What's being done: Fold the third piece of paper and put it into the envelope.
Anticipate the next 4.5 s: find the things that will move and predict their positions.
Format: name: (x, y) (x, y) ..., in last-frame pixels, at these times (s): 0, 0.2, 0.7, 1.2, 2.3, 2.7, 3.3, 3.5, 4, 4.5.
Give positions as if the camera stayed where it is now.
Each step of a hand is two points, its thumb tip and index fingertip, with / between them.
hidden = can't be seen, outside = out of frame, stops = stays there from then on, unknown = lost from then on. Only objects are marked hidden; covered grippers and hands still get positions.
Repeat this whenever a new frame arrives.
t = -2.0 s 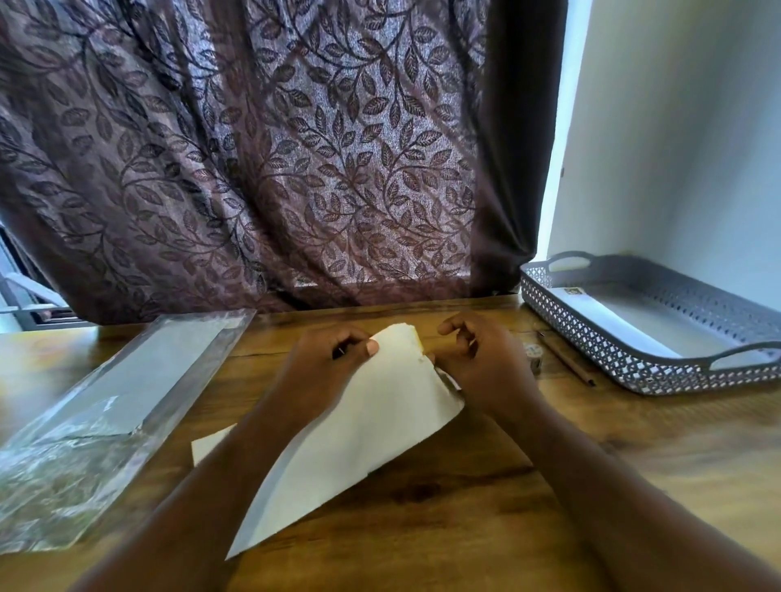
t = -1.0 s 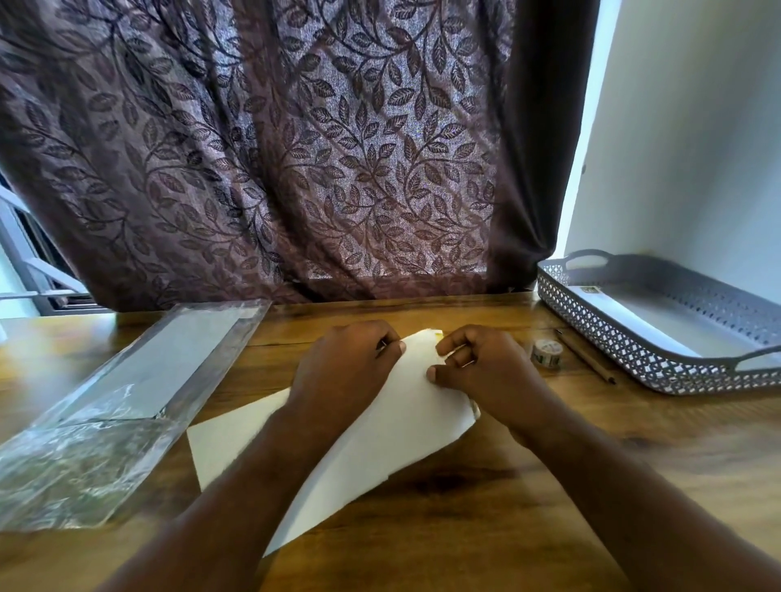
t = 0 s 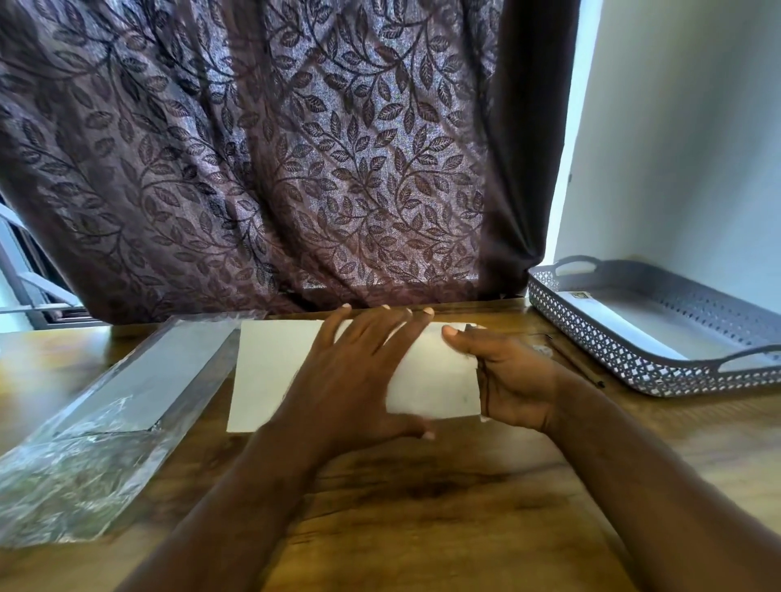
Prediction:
cream envelope: (354, 373) (357, 367) (307, 356) (302, 360) (296, 359) (347, 361) (338, 364) (337, 363) (340, 367) (363, 420)
folded white paper: (446, 374) (446, 374) (446, 374) (410, 382) (454, 304) (448, 321) hidden hidden hidden hidden
left hand: (439, 430)/(422, 316) (421, 416)/(417, 303) (354, 390)/(340, 284) (360, 394)/(331, 286) (363, 387)/(318, 281) (410, 405)/(375, 290) (401, 395)/(366, 290) (402, 394)/(364, 288) (410, 393)/(363, 287) (389, 359)/(361, 339)
right hand: (445, 333)/(417, 340) (446, 334)/(416, 333) (456, 341)/(449, 340) (435, 392)/(445, 357) (524, 282)/(511, 283) (445, 311)/(453, 324) (432, 335)/(416, 353) (450, 320)/(422, 335) (457, 303)/(460, 300) (441, 354)/(444, 327)

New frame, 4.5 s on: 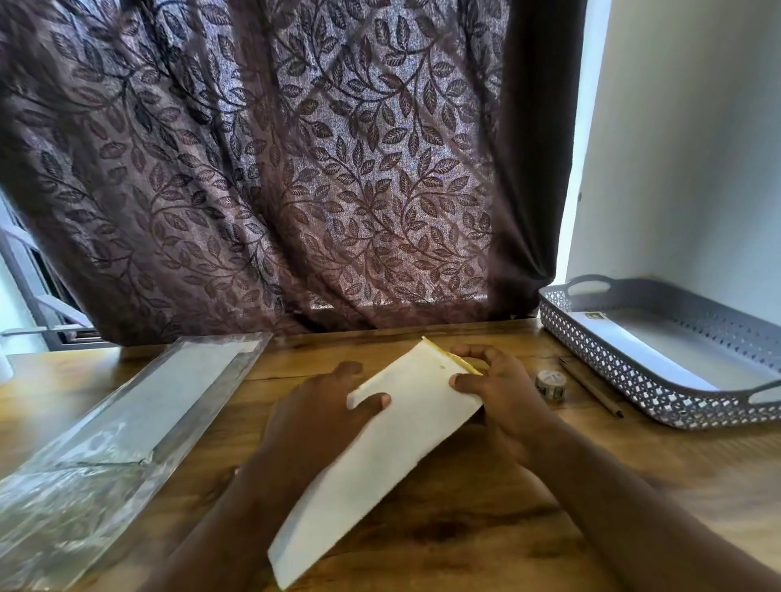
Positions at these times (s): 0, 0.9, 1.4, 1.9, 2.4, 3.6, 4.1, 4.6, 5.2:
cream envelope: (366, 452) (371, 520) (381, 518) (387, 520) (382, 523) (358, 504) (385, 471) (411, 439) (396, 462)
left hand: (392, 388)/(365, 365) (391, 383)/(401, 400) (391, 405)/(396, 403) (411, 407)/(410, 402) (404, 412)/(403, 403) (381, 399)/(388, 399) unknown
right hand: (448, 381)/(451, 353) (422, 385)/(413, 395) (416, 408)/(407, 395) (403, 411)/(408, 417) (404, 419)/(423, 423) (442, 401)/(432, 405) (439, 357)/(416, 360) (444, 368)/(435, 374) (436, 408)/(434, 384)

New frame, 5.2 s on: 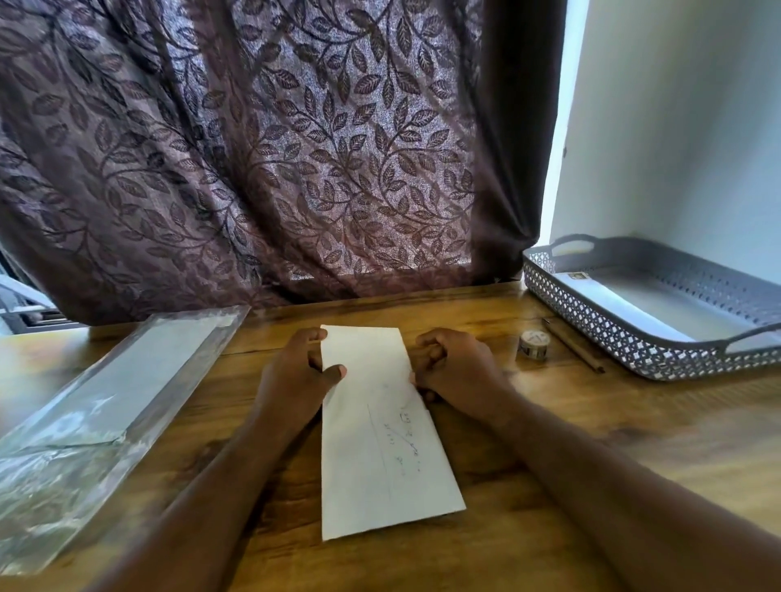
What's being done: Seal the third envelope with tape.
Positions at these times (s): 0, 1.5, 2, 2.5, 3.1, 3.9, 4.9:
small patterned tape roll: (533, 345) (432, 354) (408, 366) (411, 366) (496, 330) (526, 342) (526, 342)
small piece of patterned tape: hidden hidden hidden (391, 362) (381, 349) (414, 365) (397, 341)
left hand: (344, 363)/(323, 328) (389, 357)/(389, 340) (386, 360)/(392, 354) (386, 358)/(390, 355) (372, 349)/(378, 352) (399, 374)/(406, 368) (350, 358)/(354, 333)
right hand: (420, 373)/(418, 349) (427, 376)/(431, 345) (412, 384)/(399, 344) (406, 378)/(406, 341) (483, 337)/(500, 311) (420, 344)/(427, 376) (400, 336)/(401, 343)

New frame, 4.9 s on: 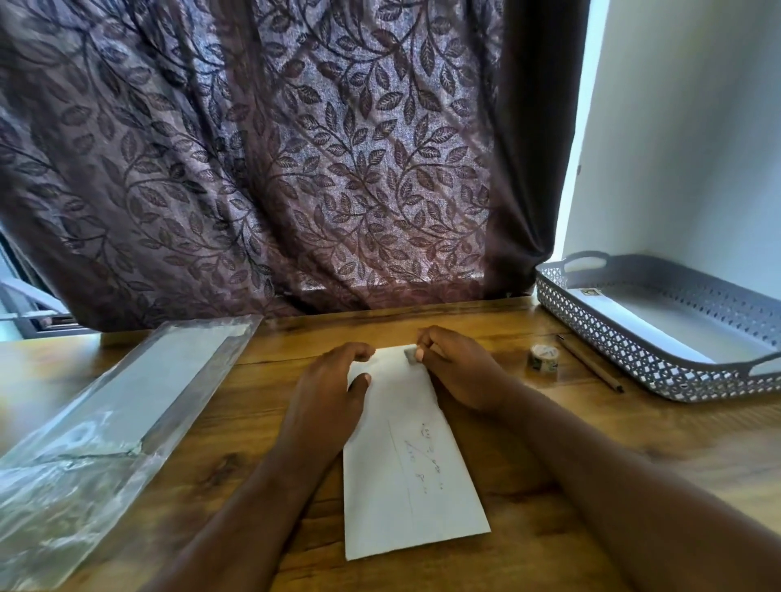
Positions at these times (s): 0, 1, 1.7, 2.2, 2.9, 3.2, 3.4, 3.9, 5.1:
cream envelope: (403, 446) (396, 505) stops
small piece of patterned tape: (414, 355) (403, 384) (402, 386) (405, 384) (409, 384) (400, 388) (407, 386) (408, 388) (400, 388)
left hand: (367, 371)/(372, 346) (394, 392)/(381, 383) (389, 388)/(399, 377) (390, 382)/(397, 372) (396, 385)/(395, 386) (399, 394)/(396, 393) (397, 392)/(394, 394) (396, 387)/(394, 379) (375, 392)/(367, 363)
right hand: (417, 350)/(418, 357) (397, 379)/(416, 392) (405, 381)/(420, 391) (407, 380)/(421, 370) (413, 381)/(418, 375) (411, 381)/(418, 376) (412, 385)/(420, 373) (417, 382)/(401, 375) (447, 374)/(437, 346)

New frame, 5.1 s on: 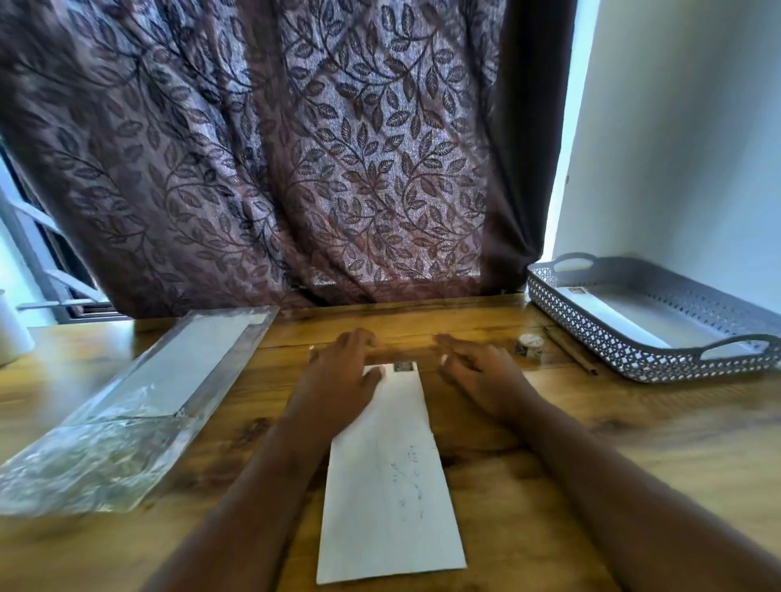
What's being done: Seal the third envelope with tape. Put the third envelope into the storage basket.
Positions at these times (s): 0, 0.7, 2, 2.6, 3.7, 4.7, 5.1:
cream envelope: (384, 464) (392, 451) (678, 281) (634, 305) (620, 317) stops
small patterned tape roll: (530, 347) (530, 347) (530, 347) (530, 347) (530, 347) (519, 346) (509, 350)
brown pen: (570, 350) (570, 350) (570, 350) (570, 350) (570, 350) (561, 334) (557, 366)
small piece of patterned tape: (403, 366) (406, 362) (649, 223) hidden hidden hidden hidden
left hand: (382, 369)/(375, 345) (367, 398)/(362, 395) (611, 362)/(602, 352) (612, 358)/(601, 341) (564, 350)/(571, 338) (539, 348)/(523, 336) (528, 349)/(516, 342)
right hand: (443, 354)/(435, 331) (416, 428)/(420, 371) (744, 319)/(733, 312) (682, 314)/(672, 306) (620, 279)/(610, 282) (575, 369)/(565, 344) (565, 378)/(556, 368)

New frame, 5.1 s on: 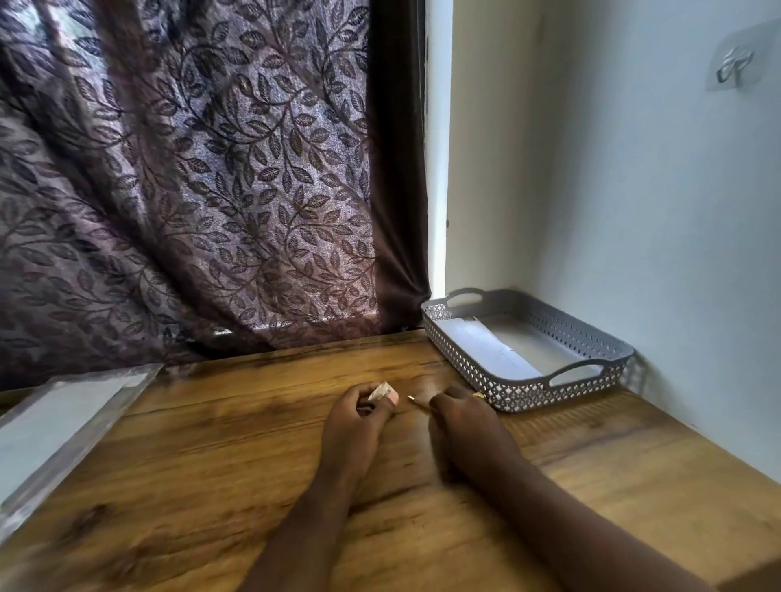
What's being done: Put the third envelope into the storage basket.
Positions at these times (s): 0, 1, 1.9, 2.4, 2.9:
small patterned tape roll: (382, 394) (513, 428) (503, 422) (524, 430) (542, 417)
brown pen: (430, 405) (579, 412) (571, 406) (590, 406) hidden
left hand: (396, 393)/(386, 386) (523, 454)/(522, 413) (516, 444)/(509, 401) (535, 450)/(525, 404) (528, 454)/(519, 391)
right hand: (435, 417)/(430, 407) (582, 419)/(572, 411) (578, 406)/(585, 398) (523, 452)/(516, 411) (540, 432)/(540, 405)

